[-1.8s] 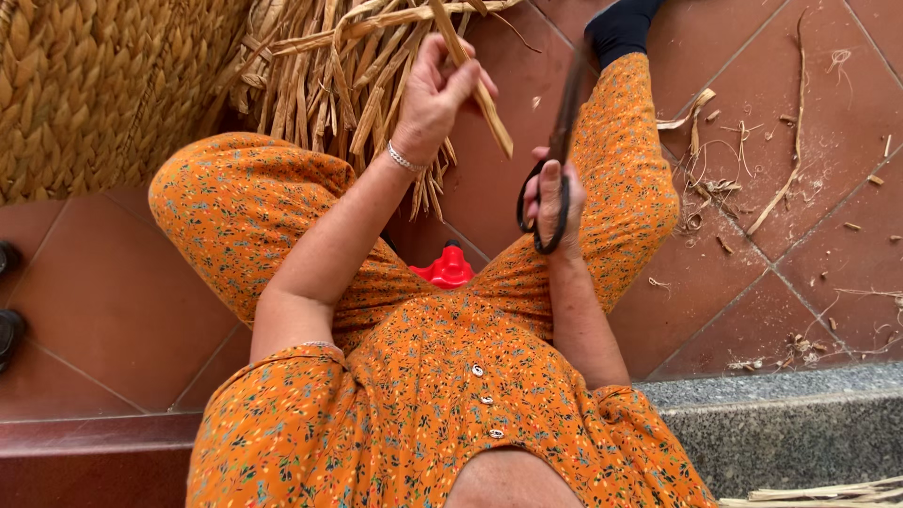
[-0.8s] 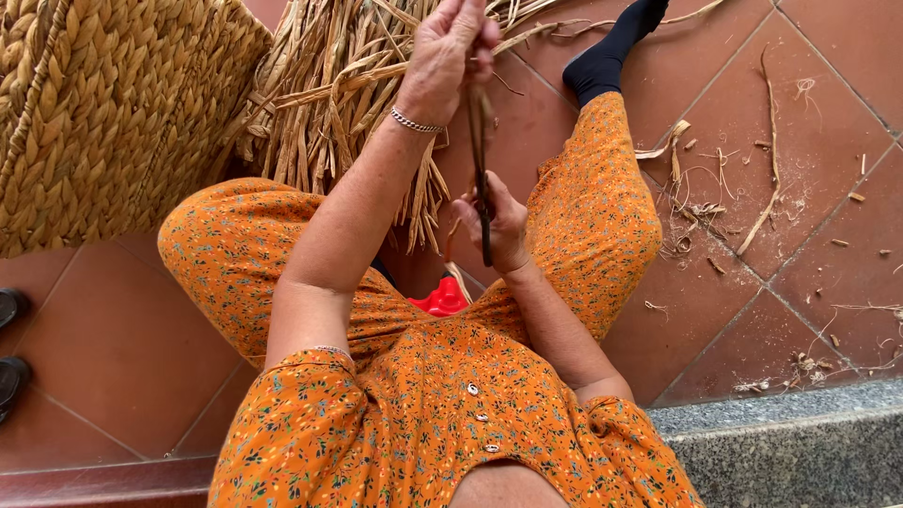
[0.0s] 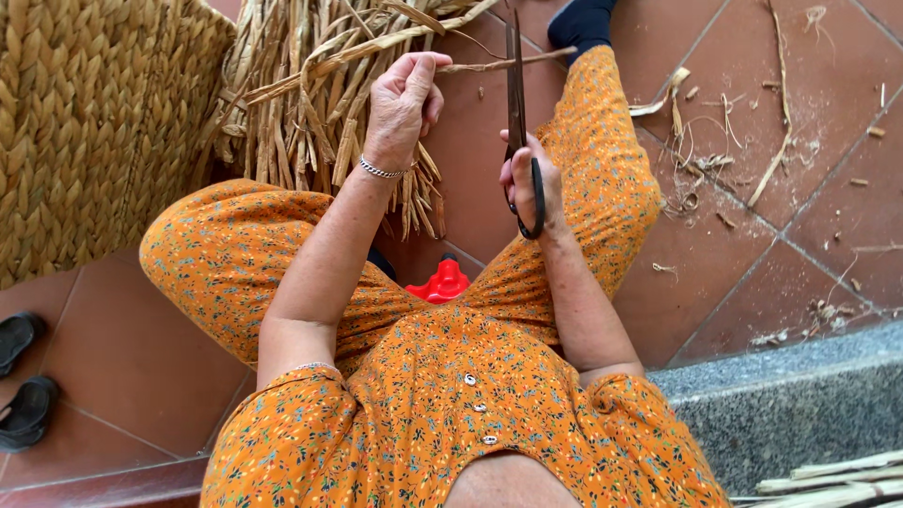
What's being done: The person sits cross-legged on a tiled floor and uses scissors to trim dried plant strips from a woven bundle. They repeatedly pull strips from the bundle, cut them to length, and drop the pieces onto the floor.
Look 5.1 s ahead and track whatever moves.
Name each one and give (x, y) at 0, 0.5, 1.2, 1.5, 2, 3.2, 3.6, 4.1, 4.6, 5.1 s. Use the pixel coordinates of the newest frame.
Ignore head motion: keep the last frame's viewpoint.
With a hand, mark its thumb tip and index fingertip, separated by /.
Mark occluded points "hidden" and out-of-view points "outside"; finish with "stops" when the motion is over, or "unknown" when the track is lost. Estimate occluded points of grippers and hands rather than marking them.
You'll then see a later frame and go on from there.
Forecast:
large black-handled scissors: (518, 134) (717, 120) (806, 199) (828, 210) (811, 105) (482, 112) (537, 105) (522, 143) (506, 150) (503, 161)
small bunch of dried plant strips: (473, 66) (398, 47) (395, 37) (412, 19) (480, 139) (378, 101) (364, 98) (315, 151) (356, 162) (360, 161)
long thin dried plant strip: (786, 113) (786, 113) (786, 113) outside outside hidden hidden hidden hidden hidden
left hand: (428, 56)/(450, 62) (391, 48)/(405, 49) (410, 32)/(415, 28) (420, 12)/(443, 9) (461, 53)/(491, 63) (407, 99)/(412, 105) (420, 97)/(416, 96) (338, 92)/(344, 108) (384, 163)/(369, 182) (372, 169)/(367, 164)
right hand: (522, 152)/(506, 134) (703, 118)/(694, 102) (817, 197)/(805, 191) (817, 220)/(830, 215) (744, 131)/(785, 101) (492, 141)/(480, 110) (547, 104)/(516, 114) (508, 145)/(518, 158) (488, 156)/(504, 166) (485, 166)/(504, 168)

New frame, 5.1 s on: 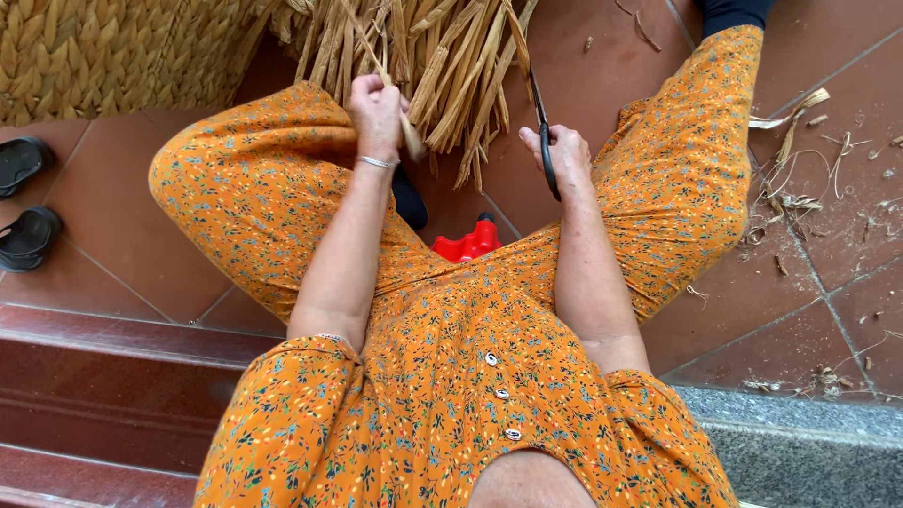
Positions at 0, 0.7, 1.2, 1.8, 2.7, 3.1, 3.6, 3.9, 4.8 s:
large black-handled scissors: (543, 130) (563, 117) (607, 94) (618, 90) (617, 113) (622, 124) (633, 127) (614, 115) (582, 135)
small bunch of dried plant strips: (381, 73) (515, 4) outside outside outside outside outside outside outside
left hand: (393, 88)/(389, 80) (527, 43)/(518, 45) outside outside outside outside unknown
right hand: (522, 129)/(541, 137) (540, 121)/(554, 131) (584, 99)/(587, 102) (634, 105)/(599, 86) (622, 141)/(605, 100) (633, 139)/(597, 126) (656, 135)/(609, 121) (629, 125)/(592, 116) (584, 155)/(567, 125)

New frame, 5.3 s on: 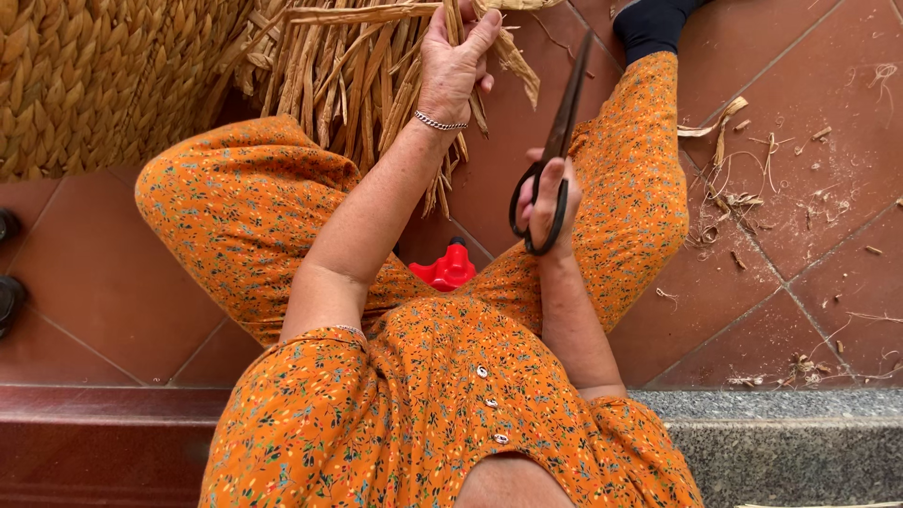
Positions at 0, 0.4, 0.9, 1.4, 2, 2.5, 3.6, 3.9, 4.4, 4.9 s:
large black-handled scissors: (553, 152) (576, 109) (589, 120) (657, 143) (682, 158) (671, 159) (534, 71) (534, 6) outside outside
small bunch of dried plant strips: (466, 20) (472, 60) (502, 66) (350, 18) (589, 68) (389, 12) (260, 58) (230, 63) (226, 46) (81, 33)
left hand: (491, 15)/(478, 7) (498, 74)/(499, 67) (507, 110)/(511, 109) outside/(375, 9) (582, 110)/(584, 100) (414, 6)/(436, 24) (287, 58)/(319, 67) (252, 75)/(291, 86) (254, 77)/(296, 89) (129, 32)/(163, 11)
right hand: (555, 160)/(532, 154) (529, 130)/(554, 95) (540, 136)/(565, 105) (614, 158)/(642, 126) (617, 163)/(663, 135) (605, 168)/(642, 139) (553, 65)/(518, 86) outside/(515, 21) outside outside

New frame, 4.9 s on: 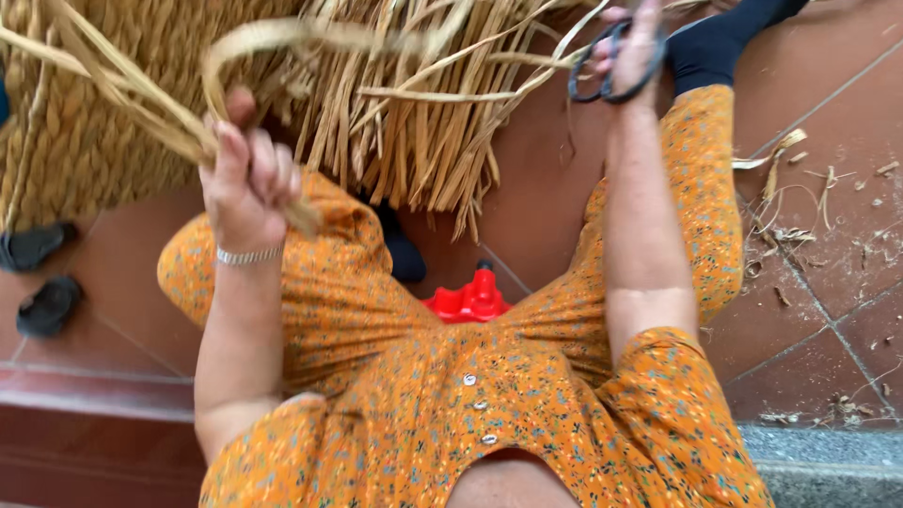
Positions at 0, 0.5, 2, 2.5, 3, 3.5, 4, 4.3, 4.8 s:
large black-handled scissors: (628, 35) (667, 146) (616, 145) (546, 104) (571, 24) (607, 36) (655, 113) (596, 232) (589, 257)
small bunch of dried plant strips: (190, 130) (487, 95) (379, 123) (348, 164) (328, 169) (329, 162) (434, 102) (503, 114) (527, 124)
left hand: (226, 127)/(253, 107) (456, 115)/(456, 117) (403, 150)/(403, 148) (372, 190)/(380, 184) (350, 207)/(356, 202) (354, 200)/(365, 192) (453, 123)/(453, 109) (521, 120)/(516, 109) (544, 128)/(536, 120)
right hand: outside/(608, 21) (705, 135)/(640, 140) (634, 132)/(597, 134) (568, 95)/(533, 110) (575, 6)/(561, 40) (605, 18)/(591, 55) (685, 120)/(632, 104) (619, 267)/(579, 219) (599, 293)/(578, 242)

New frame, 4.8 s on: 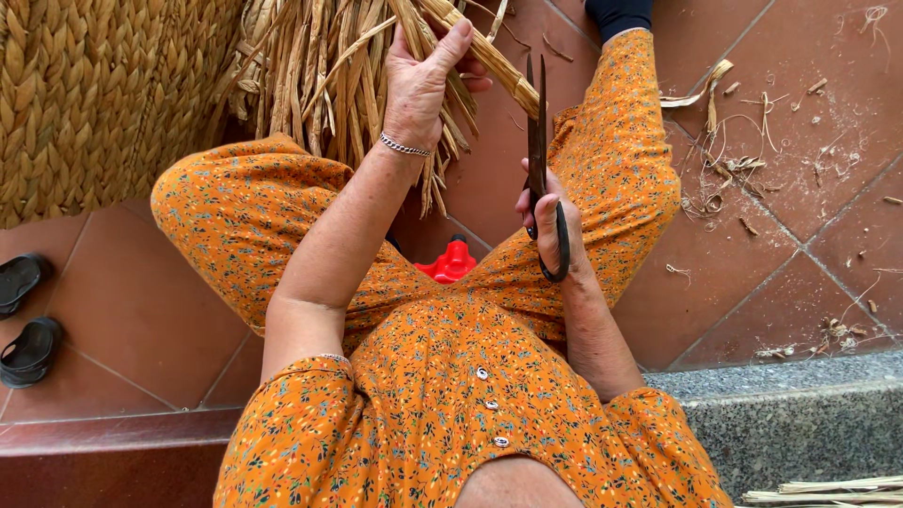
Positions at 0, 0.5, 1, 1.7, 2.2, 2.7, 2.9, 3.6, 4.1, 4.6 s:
large black-handled scissors: (539, 169) (531, 171) (562, 157) (533, 110) (579, 59) (597, 77) (569, 111) (506, 168) (539, 163) (567, 164)
small bunch of dried plant strips: (444, 28) (432, 35) (311, 81) (320, 43) (316, 81) (328, 90) (343, 80) (408, 49) (420, 77) (431, 115)
left hand: (462, 28)/(454, 23) (451, 27)/(444, 19) (302, 47)/(296, 53) (358, 75)/(353, 80) (357, 121)/(357, 126) (366, 127)/(365, 130) (382, 85)/(381, 86) (426, 34)/(429, 36) (424, 44)/(430, 47) (423, 155)/(419, 153)
right hand: (552, 201)/(528, 160) (540, 188)/(514, 182) (576, 161)/(541, 159) (552, 114)/(519, 114) (607, 58)/(559, 51) (619, 79)/(568, 78) (591, 123)/(546, 107) (520, 186)/(494, 159) (555, 168)/(518, 169) (585, 170)/(543, 167)

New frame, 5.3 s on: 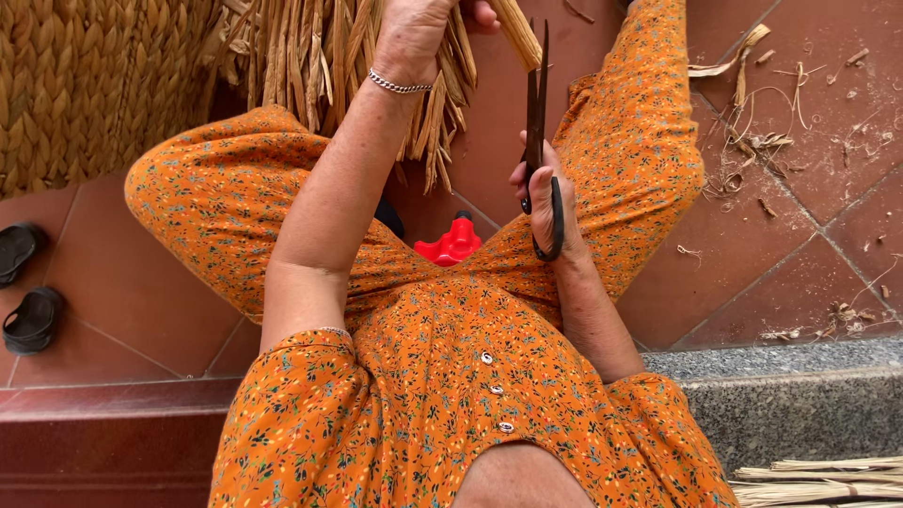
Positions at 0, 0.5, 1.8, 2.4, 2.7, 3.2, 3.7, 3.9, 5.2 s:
large black-handled scissors: (536, 148) (543, 141) (601, 18) (613, 14) (626, 25) outside outside outside outside
small bunch of dried plant strips: (501, 17) (507, 6) (238, 63) (223, 64) (172, 43) (170, 219) (169, 278) (233, 252) (118, 239)
left hand: outside outside (285, 116)/(301, 98) (276, 128)/(293, 111) (253, 81)/(262, 55) unknown
right hand: (548, 170)/(529, 131) (544, 160)/(525, 146) (646, 2)/(571, 14) (636, 3)/(584, 32) (658, 5)/(598, 27) outside outside outside outside

